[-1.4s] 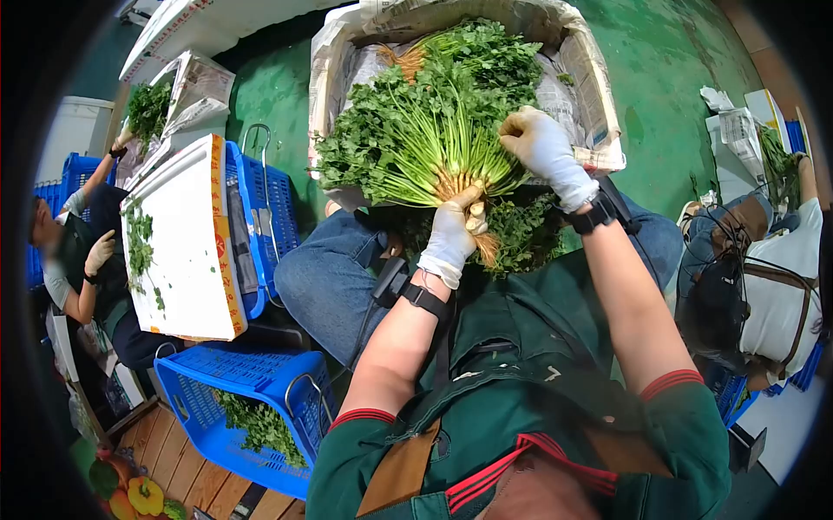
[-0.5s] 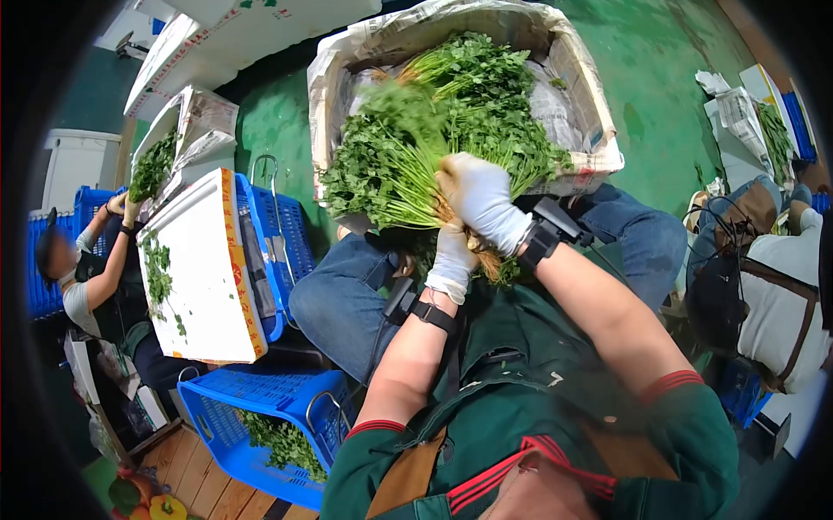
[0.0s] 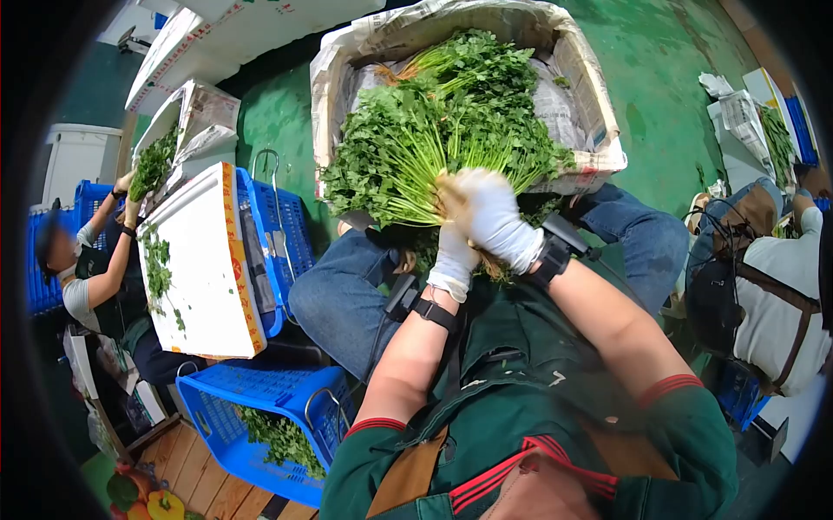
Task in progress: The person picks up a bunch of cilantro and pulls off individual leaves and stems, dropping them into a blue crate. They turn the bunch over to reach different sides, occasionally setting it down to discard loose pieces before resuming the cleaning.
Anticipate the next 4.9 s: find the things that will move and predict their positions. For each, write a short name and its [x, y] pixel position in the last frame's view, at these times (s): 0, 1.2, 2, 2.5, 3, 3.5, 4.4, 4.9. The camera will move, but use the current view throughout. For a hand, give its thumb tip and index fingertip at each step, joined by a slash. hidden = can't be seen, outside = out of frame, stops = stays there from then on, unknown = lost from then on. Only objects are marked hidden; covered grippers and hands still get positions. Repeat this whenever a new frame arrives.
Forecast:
large cilantro bunch with roots: [439, 159] [426, 159] [425, 159] [425, 156] [429, 159] [416, 157] [428, 157] [431, 153]
left hand: [453, 192]/[475, 200] [442, 189]/[478, 194] [440, 193]/[473, 199] [449, 190]/[473, 191] [457, 191]/[476, 195] [447, 188]/[476, 195] [476, 200]/[483, 205] [465, 194]/[474, 203]
right hand: [451, 188]/[450, 176] [479, 156]/[480, 159] [453, 184]/[467, 176] [468, 193]/[477, 188] [515, 240]/[525, 231] [470, 150]/[471, 146] [486, 199]/[488, 190] [473, 188]/[467, 170]

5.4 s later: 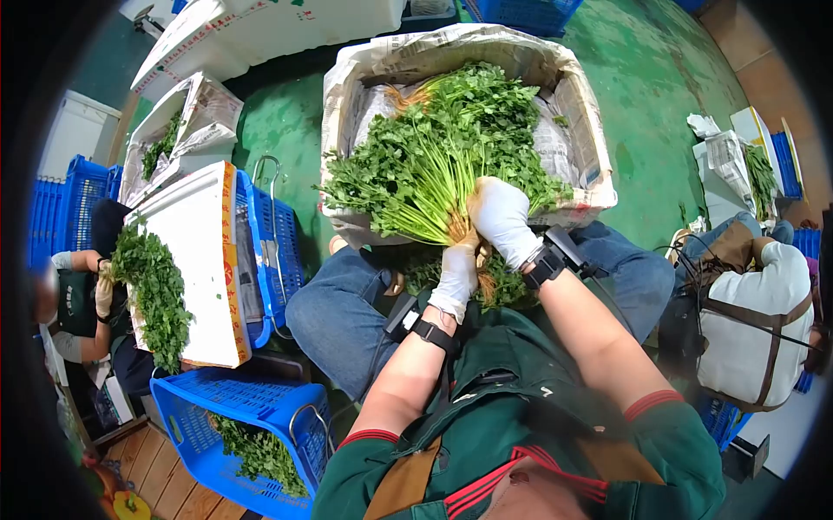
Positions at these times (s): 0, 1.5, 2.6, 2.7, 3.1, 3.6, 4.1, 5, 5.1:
large cilantro bunch with roots: [440, 175] [449, 183] [460, 179] [461, 180] [460, 180] [464, 182] [442, 183] stops
right hand: [469, 199]/[480, 196] [478, 222]/[473, 198] [507, 208]/[517, 215] [512, 213]/[522, 219] [500, 287]/[502, 280] [503, 247]/[501, 258] [505, 202]/[505, 169] [484, 218]/[481, 203] [486, 221]/[484, 211]

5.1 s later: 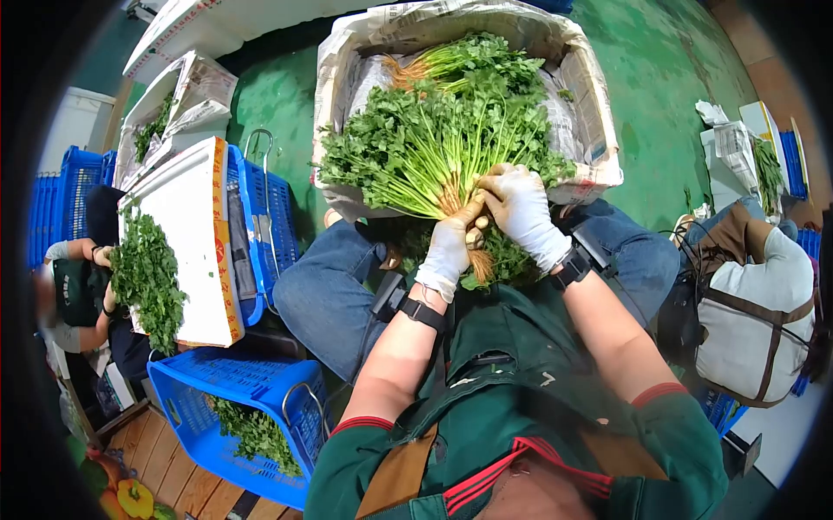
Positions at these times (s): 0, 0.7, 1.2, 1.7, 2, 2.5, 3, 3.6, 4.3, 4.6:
left hand: [474, 196]/[484, 203] [485, 208]/[493, 205] [480, 199]/[489, 203] [490, 209]/[496, 204] [480, 200]/[489, 205] [479, 208]/[483, 217] [482, 213]/[487, 217] [473, 197]/[485, 196] stops
right hand: [484, 193]/[482, 183] [493, 145]/[499, 136] [497, 175]/[506, 155] [496, 183]/[503, 157] [490, 184]/[482, 173] [459, 186]/[480, 184] [464, 181]/[479, 181] [485, 195]/[496, 195] [472, 147]/[482, 144] [491, 141]/[491, 143]

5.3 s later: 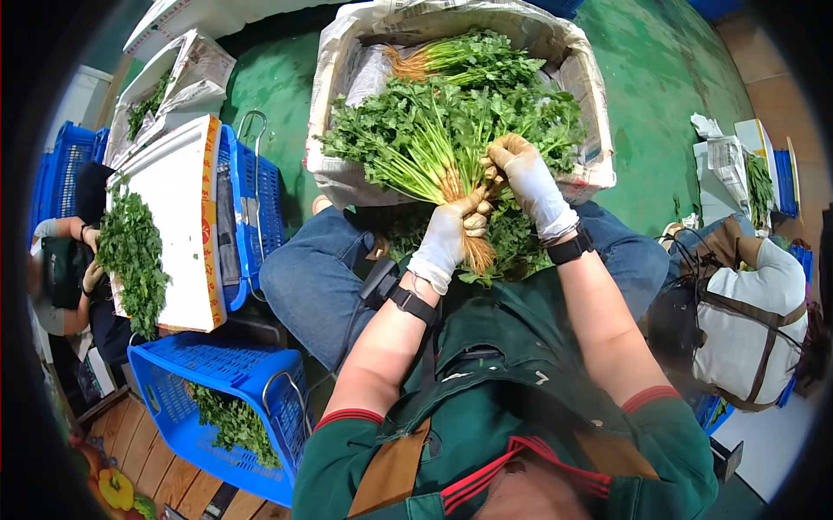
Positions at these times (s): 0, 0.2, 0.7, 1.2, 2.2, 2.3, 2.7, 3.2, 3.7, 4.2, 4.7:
left hand: [476, 191]/[483, 194] [471, 184]/[482, 190] [472, 183]/[487, 189] [473, 184]/[479, 195] [474, 188]/[479, 196] [476, 189]/[482, 196] [480, 192]/[484, 197] [478, 192]/[487, 203] [467, 194]/[474, 203] [454, 195]/[467, 195] [453, 194]/[470, 202]
right hand: [489, 147]/[488, 152] [490, 149]/[490, 152] [492, 172]/[490, 179] [497, 189]/[516, 189] [478, 153]/[484, 152] [496, 139]/[501, 142] [479, 179]/[474, 148] [470, 168]/[470, 135] [443, 169]/[448, 144] [434, 215]/[417, 193] [414, 148]/[422, 148]

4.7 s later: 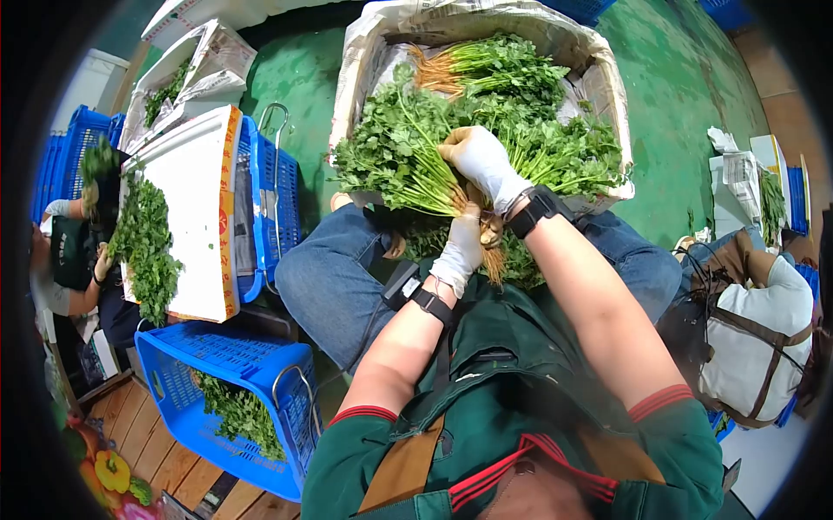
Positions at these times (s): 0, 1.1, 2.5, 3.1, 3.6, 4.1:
left hand: [476, 198]/[492, 207] [476, 188]/[487, 199] [488, 188]/[498, 201] [493, 194]/[499, 208] [482, 182]/[497, 200] [492, 188]/[503, 203]
right hand: [440, 151]/[447, 151] [439, 180]/[454, 174] [541, 161]/[546, 171] [484, 174]/[494, 152] [495, 166]/[501, 165] [489, 152]/[501, 144]

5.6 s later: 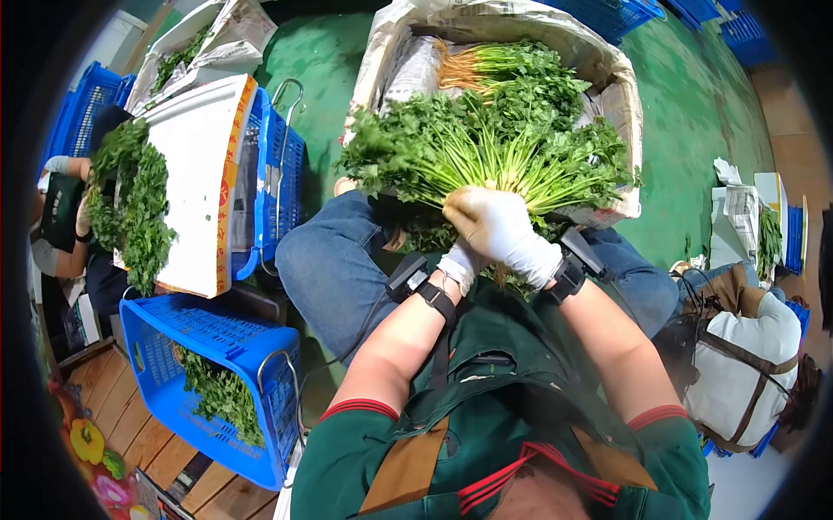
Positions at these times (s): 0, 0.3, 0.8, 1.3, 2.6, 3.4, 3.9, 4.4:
left hand: [486, 188]/[509, 186] [488, 194]/[507, 191] [491, 191]/[508, 204] [492, 192]/[508, 200] [506, 188]/[516, 197] [502, 195]/[514, 204] [506, 182]/[516, 194] [509, 197]/[515, 203]
right hand: [448, 213]/[453, 208] [451, 151]/[457, 138] [485, 148]/[482, 150] [447, 156]/[457, 153] [483, 129]/[494, 119] [490, 153]/[495, 153] [479, 130]/[473, 132] [512, 188]/[511, 179]

